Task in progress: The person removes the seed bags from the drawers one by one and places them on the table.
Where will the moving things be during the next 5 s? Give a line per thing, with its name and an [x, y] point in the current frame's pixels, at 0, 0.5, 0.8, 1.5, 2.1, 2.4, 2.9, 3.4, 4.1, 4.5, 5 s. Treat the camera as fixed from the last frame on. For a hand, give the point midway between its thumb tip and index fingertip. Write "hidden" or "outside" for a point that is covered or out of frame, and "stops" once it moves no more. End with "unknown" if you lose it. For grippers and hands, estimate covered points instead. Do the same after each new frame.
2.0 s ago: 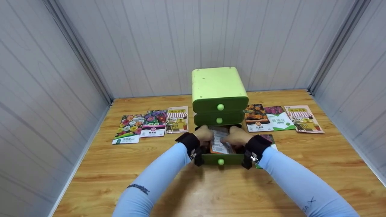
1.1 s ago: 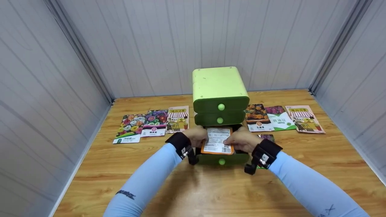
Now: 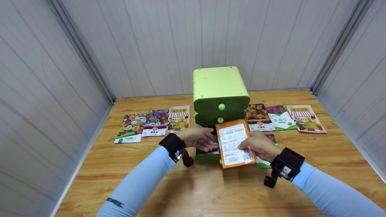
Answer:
orange marigold seed packet: [235, 143] [246, 136] [246, 130] [234, 134] [230, 134] [228, 142] [231, 152] [237, 147] [273, 133] [287, 135] [296, 147]
left hand: [212, 134] [214, 130] [216, 127] [226, 125] [222, 133] [220, 135] [221, 139] [225, 132] [217, 132] [216, 132] [215, 134]
right hand: [236, 142] [247, 134] [248, 131] [240, 135] [230, 143] [227, 144] [231, 146] [238, 142] [274, 130] [291, 133] [303, 148]

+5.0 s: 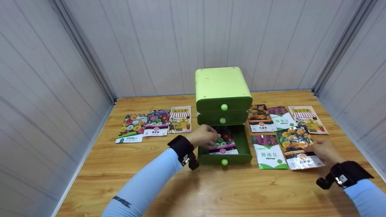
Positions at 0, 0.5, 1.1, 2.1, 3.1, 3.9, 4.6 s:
purple aster seed packet: [223, 142] [223, 142] [223, 142] [223, 142] [232, 141] stops
left hand: [217, 135] [215, 136] [218, 138] [217, 136] [216, 136] [211, 130] [211, 130]
right hand: [305, 149] [306, 154] [294, 146] [232, 139] [227, 141] [230, 133] [229, 134]

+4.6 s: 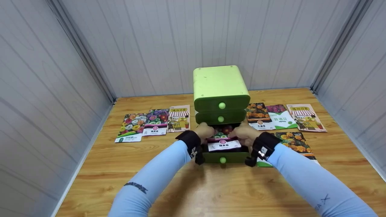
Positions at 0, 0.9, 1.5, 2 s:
purple aster seed packet: [223, 137] [226, 143] [229, 143] [244, 142]
left hand: [209, 128] [215, 139] [218, 139] [207, 121]
right hand: [227, 132] [230, 143] [234, 140] [248, 137]

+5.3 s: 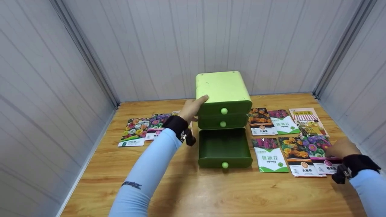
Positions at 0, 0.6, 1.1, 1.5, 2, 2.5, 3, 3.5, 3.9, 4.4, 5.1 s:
dark green bottom drawer: [225, 154] [225, 154] [225, 154] [225, 154] [225, 154] [225, 154] [225, 154] [224, 154] [223, 152] [222, 148] [220, 139]

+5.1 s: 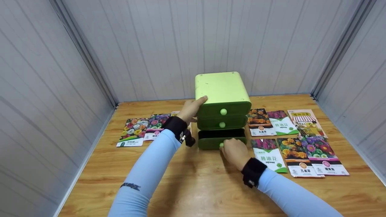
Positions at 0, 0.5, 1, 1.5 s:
right hand: [222, 147] [221, 142] [220, 139] [220, 137]

